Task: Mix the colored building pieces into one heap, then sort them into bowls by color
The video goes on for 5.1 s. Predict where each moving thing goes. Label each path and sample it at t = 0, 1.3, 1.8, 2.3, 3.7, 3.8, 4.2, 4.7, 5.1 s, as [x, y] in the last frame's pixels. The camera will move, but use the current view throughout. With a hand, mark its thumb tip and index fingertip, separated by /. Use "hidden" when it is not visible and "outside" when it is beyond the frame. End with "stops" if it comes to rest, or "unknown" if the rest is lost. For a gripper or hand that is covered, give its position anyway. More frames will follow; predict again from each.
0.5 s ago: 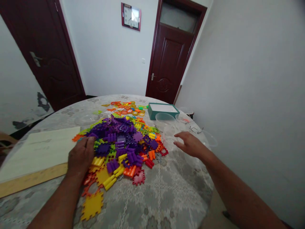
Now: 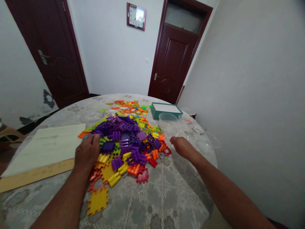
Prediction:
left hand: [98, 136]/[100, 138] [102, 135]/[102, 138] [103, 135]/[102, 138] [102, 135]/[102, 138] [104, 137]/[104, 138] [104, 137]/[105, 138] [120, 144]/[118, 136] [140, 162]/[136, 144] [138, 156]/[138, 141]
right hand: [174, 144]/[170, 144] [210, 166]/[205, 159] [214, 149]/[211, 144] [215, 145]/[213, 141] [203, 136]/[197, 134] [196, 137]/[191, 135] [151, 147]/[153, 136] [150, 151]/[147, 140] [151, 151]/[146, 144]

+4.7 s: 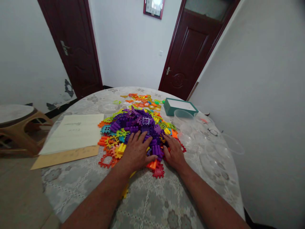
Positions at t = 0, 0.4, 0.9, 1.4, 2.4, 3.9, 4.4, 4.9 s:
left hand: [155, 156]/[152, 138] [154, 150]/[154, 135] [154, 150]/[154, 136] [155, 150]/[154, 136] [161, 145]/[158, 130] [140, 195]/[142, 164] [138, 187]/[140, 159] [143, 173]/[142, 150]
right hand: [165, 147]/[163, 136] [166, 146]/[162, 140] [166, 146]/[162, 141] [166, 146]/[162, 141] [169, 146]/[168, 133] [169, 147]/[165, 139] stops

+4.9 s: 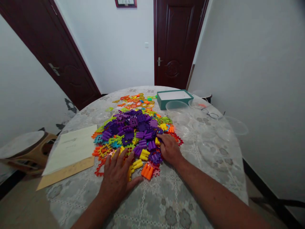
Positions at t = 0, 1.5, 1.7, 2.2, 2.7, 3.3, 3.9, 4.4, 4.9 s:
left hand: [139, 175]/[134, 153] [153, 149]/[151, 143] [151, 149]/[150, 143] [146, 148]/[149, 141] [139, 149]/[141, 142] [140, 180]/[129, 159] [144, 165]/[136, 145] [141, 152]/[139, 144] [139, 169]/[133, 151]
right hand: [163, 144]/[156, 136] [156, 144]/[153, 138] [157, 142]/[153, 138] [155, 146]/[153, 139] [148, 149]/[147, 137] [150, 143]/[148, 137] [139, 138]/[139, 133] [138, 138]/[134, 142] [165, 174]/[160, 152]

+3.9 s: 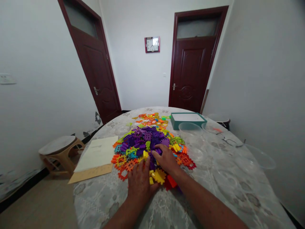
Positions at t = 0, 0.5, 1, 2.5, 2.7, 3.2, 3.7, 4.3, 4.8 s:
left hand: [155, 181]/[150, 159] [154, 167]/[152, 158] [150, 185]/[146, 164] [158, 179]/[149, 162] [156, 170]/[150, 157] [156, 158]/[156, 155] [145, 153]/[147, 147] [145, 150]/[145, 150] [140, 154]/[136, 149]
right hand: [154, 152]/[154, 147] [153, 151]/[149, 155] [176, 196]/[172, 169] [166, 167]/[164, 156] [164, 161]/[162, 155] [157, 144]/[157, 142] [151, 154]/[146, 145] [152, 166]/[146, 156] [176, 165]/[176, 156]

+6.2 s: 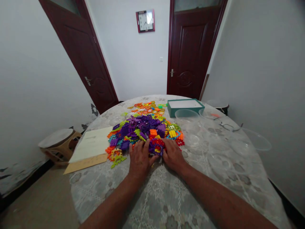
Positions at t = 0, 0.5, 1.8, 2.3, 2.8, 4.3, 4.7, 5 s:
red building pieces: [159, 143] [159, 143] [165, 150] [168, 144] [161, 150] [173, 143] [169, 145] [169, 142]
left hand: [154, 154]/[149, 141] [151, 143]/[152, 138] [157, 157]/[159, 154] [157, 157]/[158, 156] [155, 148]/[154, 147] [156, 154]/[157, 151] [152, 144]/[154, 138] [153, 146]/[154, 140]
right hand: [165, 150]/[161, 140] [167, 149]/[163, 140] [171, 151]/[164, 145] [170, 145]/[167, 146] [163, 151]/[162, 150] [173, 142]/[173, 143] [169, 144]/[169, 145] [171, 143]/[168, 140]

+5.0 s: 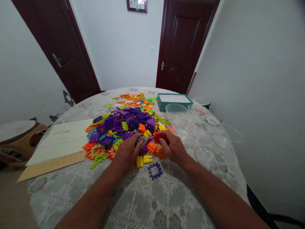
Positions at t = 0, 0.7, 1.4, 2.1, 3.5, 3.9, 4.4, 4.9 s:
red building pieces: [161, 137] [181, 127] [181, 134] stops
left hand: [143, 142]/[144, 135] [145, 146]/[148, 141] [144, 147]/[149, 143] [145, 147]/[148, 142] [139, 142]/[141, 138] [145, 149]/[147, 147] [131, 136]/[133, 132] [140, 143]/[136, 136]
right hand: [162, 138]/[159, 135] [186, 128]/[183, 123] [168, 148]/[166, 148] [166, 152]/[159, 148] [166, 136]/[164, 133] [164, 140]/[162, 137] [164, 139]/[162, 137] [161, 141]/[159, 140]

